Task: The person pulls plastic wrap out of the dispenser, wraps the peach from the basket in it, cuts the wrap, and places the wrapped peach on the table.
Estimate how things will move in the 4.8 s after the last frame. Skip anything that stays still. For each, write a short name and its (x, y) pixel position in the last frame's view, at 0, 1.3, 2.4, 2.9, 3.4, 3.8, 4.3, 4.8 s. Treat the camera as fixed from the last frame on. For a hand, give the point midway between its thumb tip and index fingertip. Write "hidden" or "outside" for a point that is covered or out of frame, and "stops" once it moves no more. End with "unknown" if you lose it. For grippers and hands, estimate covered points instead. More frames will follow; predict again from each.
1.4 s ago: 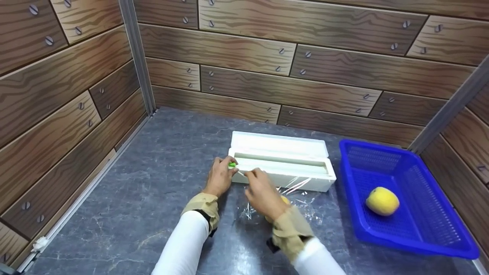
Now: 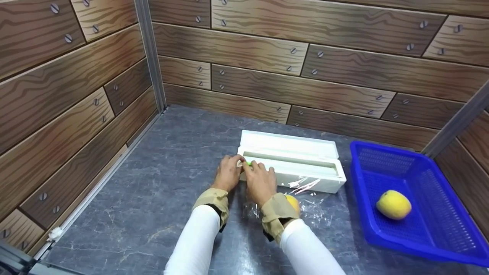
yellow-red peach: (292, 204) (292, 204) (292, 204) (292, 204) (286, 210) (288, 213) (287, 225) (286, 236)
clear plastic wrap sheet: (294, 203) (294, 203) (294, 203) (294, 203) (292, 205) (293, 206) (291, 215) (289, 230)
green slide cutter: (249, 166) (320, 174) (341, 177) stops
left hand: (251, 168) (254, 169) (253, 167) (245, 162) (285, 193) (290, 212) (290, 222) (289, 234)
right hand: (256, 175) (318, 181) (340, 184) (333, 182) (295, 210) (295, 212) (291, 223) (288, 237)

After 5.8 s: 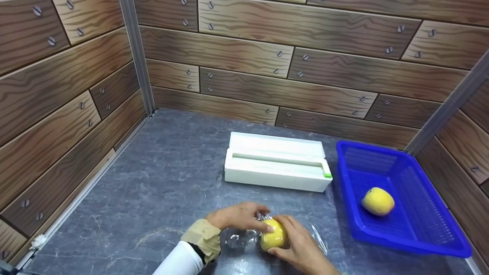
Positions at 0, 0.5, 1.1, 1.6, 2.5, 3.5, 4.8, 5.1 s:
yellow-red peach: (272, 235) (276, 233) (275, 230) (275, 227) (269, 231) (274, 232) (279, 233) (286, 226)
clear plastic wrap sheet: (274, 236) (276, 233) (274, 230) (275, 228) (280, 233) (282, 228) (282, 233) (289, 226)
left hand: (278, 223) (284, 231) (282, 229) (279, 227) (279, 234) (284, 231) (284, 229) (284, 220)
right hand: (275, 234) (279, 228) (280, 223) (280, 225) (293, 218) (308, 209) (297, 213) (310, 209)

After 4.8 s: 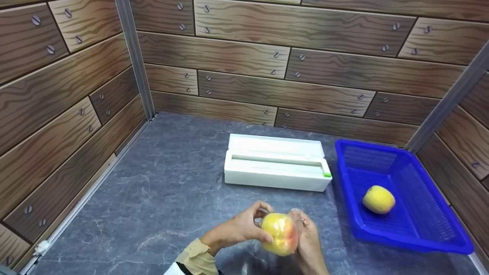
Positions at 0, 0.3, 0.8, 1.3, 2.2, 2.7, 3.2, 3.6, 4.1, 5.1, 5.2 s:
yellow-red peach: (280, 234) (287, 227) (276, 215) (263, 213) (261, 217) (261, 220) (259, 213) (262, 213) (276, 211) (282, 216) (282, 216)
clear plastic wrap sheet: (282, 233) (289, 226) (282, 216) (270, 217) (265, 219) (264, 223) (267, 216) (271, 216) (280, 213) (285, 218) (285, 216)
left hand: (284, 229) (284, 221) (286, 213) (274, 211) (275, 215) (276, 214) (272, 209) (274, 209) (288, 206) (294, 213) (296, 211)
right hand: (297, 213) (310, 209) (301, 206) (284, 213) (279, 223) (284, 222) (282, 224) (288, 217) (286, 209) (302, 215) (301, 217)

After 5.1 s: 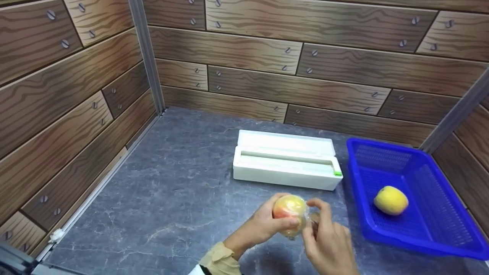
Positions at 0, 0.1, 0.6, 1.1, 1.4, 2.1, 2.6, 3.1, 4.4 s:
yellow-red peach: (290, 214) (291, 214) (282, 206) (275, 203) (276, 203) (290, 208) (292, 209) (291, 211) (216, 177)
clear plastic wrap sheet: (294, 216) (294, 214) (286, 208) (279, 203) (280, 206) (291, 210) (292, 211) (291, 213) (216, 177)
left hand: (303, 211) (305, 210) (291, 199) (290, 201) (288, 200) (298, 194) (291, 191) (287, 197) (225, 179)
right hand: (312, 214) (310, 216) (298, 200) (289, 206) (308, 199) (301, 201) (310, 198) (309, 197) (304, 213)

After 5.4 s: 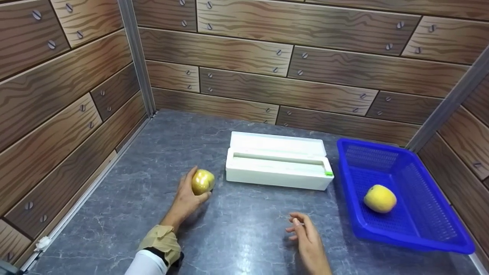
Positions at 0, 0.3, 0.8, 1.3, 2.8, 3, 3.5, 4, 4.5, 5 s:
clear plastic wrap sheet: hidden hidden hidden hidden hidden hidden (278, 158) (281, 148) (284, 138) (286, 128)
left hand: (212, 183) (212, 182) (233, 178) (252, 170) (246, 163) (247, 159) (247, 153) (247, 141) (245, 125) (243, 109)
right hand: (297, 217) (300, 215) (310, 197) (315, 174) (317, 174) (318, 173) (321, 166) (326, 154) (333, 139) (341, 124)

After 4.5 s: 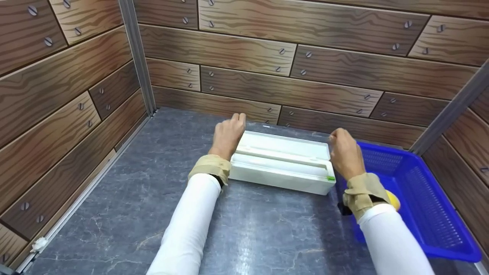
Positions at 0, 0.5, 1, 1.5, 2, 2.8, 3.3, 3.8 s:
clear plastic wrap sheet: (286, 140) (288, 130) (291, 120) (295, 110) (297, 112) (295, 135) (295, 163) (288, 202)
left hand: (246, 125) (244, 110) (244, 93) (243, 77) (247, 80) (246, 109) (243, 147) (237, 202)
right hand: (336, 142) (345, 126) (356, 110) (367, 94) (372, 101) (377, 145) (382, 187) (375, 237)

